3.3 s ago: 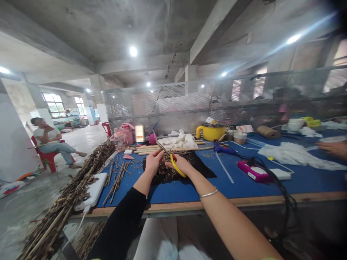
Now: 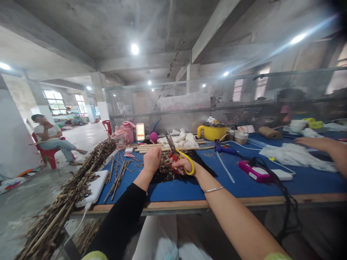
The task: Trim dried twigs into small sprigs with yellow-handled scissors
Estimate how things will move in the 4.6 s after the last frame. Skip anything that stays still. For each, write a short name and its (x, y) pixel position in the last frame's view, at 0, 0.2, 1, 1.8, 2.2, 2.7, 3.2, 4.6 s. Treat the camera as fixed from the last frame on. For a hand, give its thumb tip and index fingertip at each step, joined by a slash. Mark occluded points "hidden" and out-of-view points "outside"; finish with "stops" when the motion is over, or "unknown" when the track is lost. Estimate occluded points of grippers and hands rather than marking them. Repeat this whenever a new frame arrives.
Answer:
yellow-handled scissors: (177, 152) (175, 151) (195, 148) (199, 154) (199, 153) (184, 153) (179, 148) (177, 154)
dried twig: hidden hidden hidden hidden hidden (173, 160) (171, 169) (173, 175)
left hand: (160, 149)/(160, 154) (159, 149)/(159, 153) (164, 154)/(163, 154) (180, 165)/(178, 161) (166, 156)/(157, 154) (169, 150)/(173, 152) (170, 153)/(168, 151) (173, 157)/(174, 155)
right hand: (173, 165)/(172, 162) (171, 164)/(170, 161) (184, 151)/(187, 151) (190, 159)/(192, 157) (190, 159)/(192, 157) (175, 162)/(178, 161) (172, 150)/(178, 156) (171, 160)/(175, 159)

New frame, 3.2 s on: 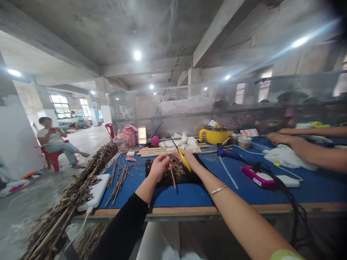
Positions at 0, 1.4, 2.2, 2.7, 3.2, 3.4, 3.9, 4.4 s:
yellow-handled scissors: (180, 152) (179, 158) (177, 159) (177, 159) (177, 160) stops
dried twig: (172, 174) (175, 180) (178, 181) stops
left hand: (171, 158)/(169, 156) (175, 162)/(175, 160) (176, 162)/(178, 160) (175, 162)/(178, 161) stops
right hand: (173, 155)/(180, 161) (172, 164)/(176, 164) (173, 162)/(170, 163) (173, 160)/(174, 169) (172, 161)/(176, 172) (171, 164)/(174, 168) (171, 164)/(175, 170) (171, 164)/(176, 172)

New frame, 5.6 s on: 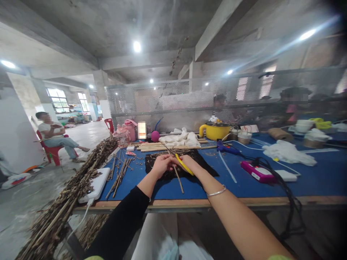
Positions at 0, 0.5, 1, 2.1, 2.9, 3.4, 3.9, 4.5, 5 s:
right hand: (171, 161)/(178, 168) (172, 161)/(177, 160) (172, 162)/(176, 161) (171, 162)/(177, 163) (173, 162)/(179, 164) (173, 164)/(176, 161) (171, 162)/(175, 160) (171, 163)/(177, 164) (172, 163)/(177, 162)

